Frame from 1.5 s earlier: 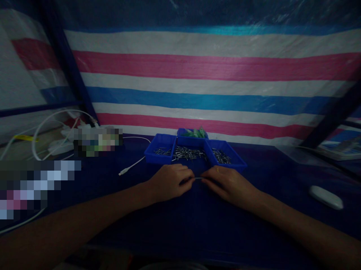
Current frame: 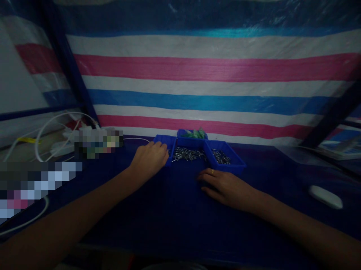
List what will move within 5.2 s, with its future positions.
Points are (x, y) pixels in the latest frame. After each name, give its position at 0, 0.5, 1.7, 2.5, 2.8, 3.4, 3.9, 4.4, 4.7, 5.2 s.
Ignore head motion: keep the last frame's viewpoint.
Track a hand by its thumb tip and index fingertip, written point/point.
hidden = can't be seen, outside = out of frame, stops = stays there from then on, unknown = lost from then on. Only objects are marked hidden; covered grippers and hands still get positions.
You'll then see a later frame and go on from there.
small metal pin: hidden hidden (199, 185) (197, 186) (196, 185) (197, 178) stops
left hand: (167, 151)/(163, 153) (182, 172)/(181, 165) (194, 188)/(197, 188) (197, 191)/(199, 189) (195, 188)/(191, 187) (190, 180)/(187, 183) (189, 179)/(186, 182) (192, 178)/(187, 181) (192, 178)/(188, 180) (189, 179)/(187, 182)
right hand: (205, 189)/(196, 182) (204, 189)/(197, 184) (204, 187)/(206, 189) (203, 189)/(204, 190) (202, 190)/(201, 190) (205, 181)/(206, 182) (206, 181)/(205, 182) (205, 178)/(205, 181) (205, 178)/(205, 180) (207, 182)/(206, 180)

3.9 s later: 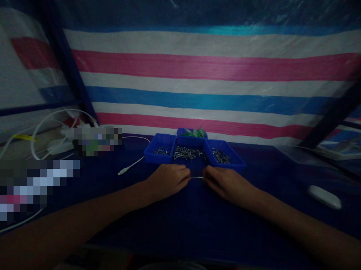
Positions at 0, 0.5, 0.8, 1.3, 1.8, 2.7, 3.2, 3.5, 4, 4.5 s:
small metal pin: (196, 177) (197, 176) (197, 176) (197, 177) (197, 176) (197, 177) (197, 177) (197, 180) (197, 177) (199, 170)

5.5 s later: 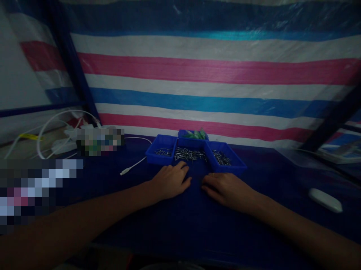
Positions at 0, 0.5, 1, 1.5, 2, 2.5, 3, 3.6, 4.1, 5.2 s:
left hand: (191, 178)/(189, 169) (192, 176)/(183, 166) (190, 176)/(182, 168) (186, 175)/(179, 173) (186, 180)/(183, 179) (189, 183)/(190, 184) (191, 181)/(194, 180) (196, 187)/(195, 185) (196, 190)/(192, 189) (191, 184)/(189, 185)
right hand: (205, 188)/(206, 190) (206, 188)/(206, 189) (206, 188)/(206, 190) (206, 188)/(207, 189) (207, 188)/(207, 189) (206, 184)/(202, 180) (207, 184)/(207, 187) (206, 188)/(206, 190) (203, 190)/(203, 189) (207, 184)/(208, 187)

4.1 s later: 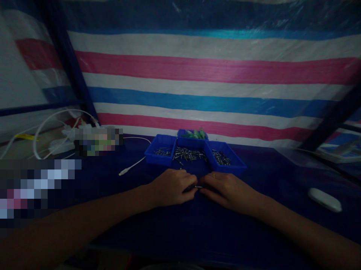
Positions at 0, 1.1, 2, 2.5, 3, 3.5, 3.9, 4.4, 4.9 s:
small metal pin: (198, 187) (197, 182) (198, 182) (199, 179) (201, 179) (197, 176) (199, 173) hidden hidden
left hand: (195, 191)/(192, 189) (190, 184)/(188, 185) (189, 184)/(188, 185) (192, 180)/(193, 181) (191, 185)/(191, 186) (189, 178)/(189, 178) (188, 176)/(189, 176) (185, 179)/(185, 172) (185, 178)/(183, 176)
right hand: (203, 190)/(202, 189) (206, 184)/(208, 187) (207, 186)/(207, 187) (207, 183)/(208, 185) (206, 180)/(204, 180) (206, 179)/(207, 182) (209, 176)/(208, 178) (219, 161)/(222, 163) (206, 190)/(203, 189)

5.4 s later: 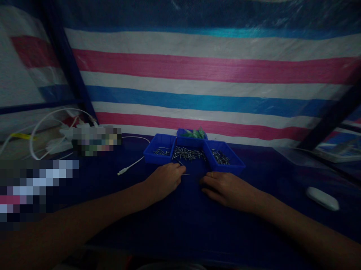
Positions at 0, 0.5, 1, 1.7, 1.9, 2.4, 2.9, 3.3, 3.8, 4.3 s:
small metal pin: (186, 174) (197, 181) (196, 183) (196, 185) (195, 188) (199, 187) (197, 180) (198, 182) (198, 183) (197, 181)
left hand: (179, 176)/(182, 177) (190, 182)/(193, 183) (191, 186)/(192, 184) (196, 189)/(197, 187) (193, 192)/(196, 190) (197, 191)/(193, 189) (190, 181)/(187, 183) stops
right hand: (206, 190)/(202, 189) (205, 185)/(205, 187) (205, 186)/(205, 189) (204, 189)/(205, 192) (203, 189)/(204, 191) (201, 193)/(201, 193) (204, 182)/(206, 185) stops

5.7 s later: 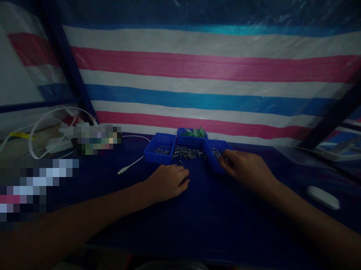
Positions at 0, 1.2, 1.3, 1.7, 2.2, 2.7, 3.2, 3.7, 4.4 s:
left hand: (187, 180)/(184, 181) (186, 176)/(186, 171) (186, 175)/(187, 169) (187, 174)/(187, 169) (185, 174)/(183, 175) (180, 172)/(186, 173) (191, 185)/(198, 186) (193, 184)/(193, 184) (195, 189)/(198, 187)
right hand: (221, 159)/(225, 162) (206, 185)/(203, 184) (206, 185)/(202, 183) (206, 185)/(202, 183) (206, 185)/(202, 183) (207, 185)/(201, 181) (204, 184)/(204, 187) (203, 183)/(205, 187) (203, 187)/(203, 189)

